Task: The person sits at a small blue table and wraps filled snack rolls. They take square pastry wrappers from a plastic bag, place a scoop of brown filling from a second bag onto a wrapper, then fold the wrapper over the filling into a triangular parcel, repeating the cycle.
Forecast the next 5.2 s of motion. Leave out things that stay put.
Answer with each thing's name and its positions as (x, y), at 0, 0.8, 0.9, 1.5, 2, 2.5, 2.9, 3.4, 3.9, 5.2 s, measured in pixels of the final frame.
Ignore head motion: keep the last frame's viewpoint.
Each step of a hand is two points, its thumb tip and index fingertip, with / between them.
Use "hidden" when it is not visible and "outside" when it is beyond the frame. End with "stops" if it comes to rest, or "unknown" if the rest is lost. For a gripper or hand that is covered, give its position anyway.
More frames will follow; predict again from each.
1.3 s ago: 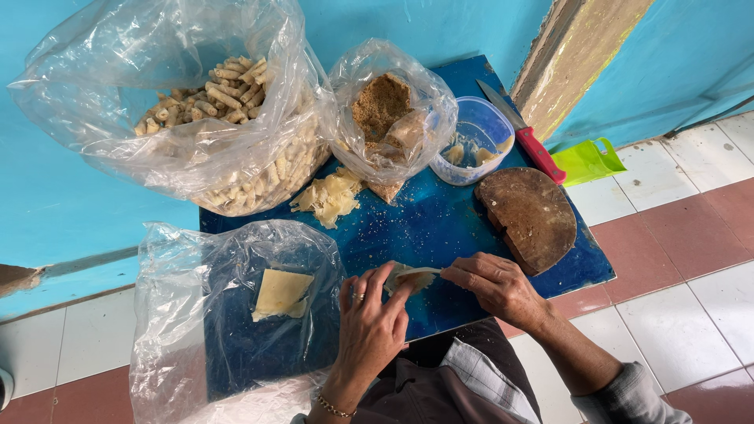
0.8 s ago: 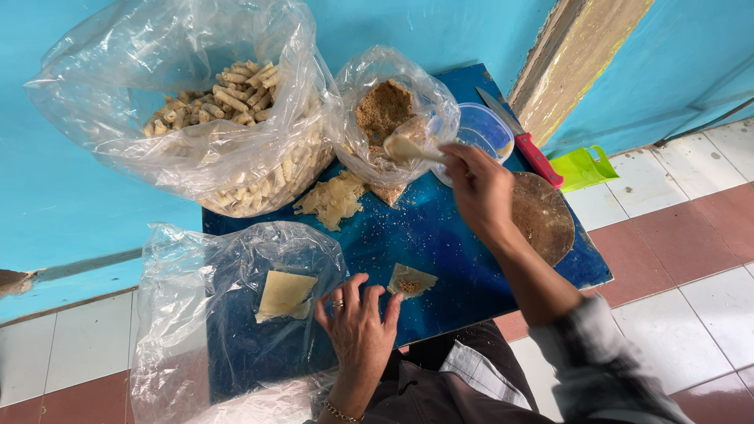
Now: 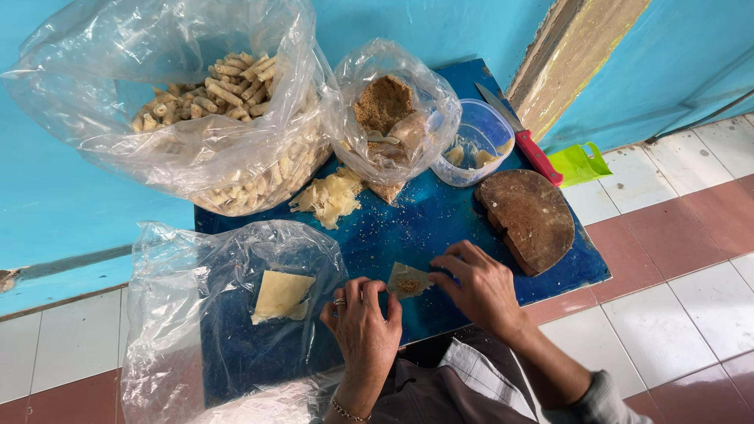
left hand: (391, 297)/(381, 291) (396, 293)/(389, 284) (397, 292)/(389, 281) (399, 300)/(399, 283) (402, 294)/(404, 286) (398, 282)/(393, 281) (398, 285)/(393, 280) (400, 288)/(394, 285) (399, 286)/(396, 280) (400, 285)/(396, 273)
right hand: (431, 276)/(436, 262) (426, 282)/(431, 274) (424, 285)/(429, 274) (423, 297)/(415, 279) (415, 302)/(409, 284) (406, 282)/(406, 268) (409, 286)/(407, 279) (406, 285)/(410, 278) (406, 289)/(405, 279) (412, 282)/(407, 269)

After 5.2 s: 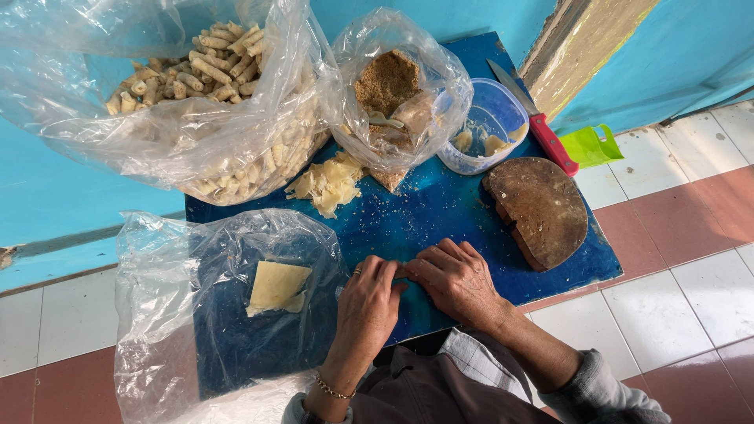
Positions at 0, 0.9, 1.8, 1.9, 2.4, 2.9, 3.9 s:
pastry wrapper with brown filling: (401, 271) (400, 269) (330, 344) (309, 357) hidden hidden hidden
plain square pastry wrapper: (278, 286) (278, 286) (278, 286) (278, 286) (278, 286) (265, 288) (282, 267)
left hand: (401, 283)/(398, 269) (398, 275)/(396, 258) (332, 345)/(324, 332) (311, 354)/(304, 342) (205, 398)/(195, 383) (217, 345)/(216, 336) (264, 318)/(256, 303)
right hand: (414, 280)/(409, 266) (413, 274)/(407, 262) (341, 359)/(324, 341) (320, 368)/(299, 355) (63, 115)/outside (261, 313)/(259, 304) (265, 269)/(262, 260)

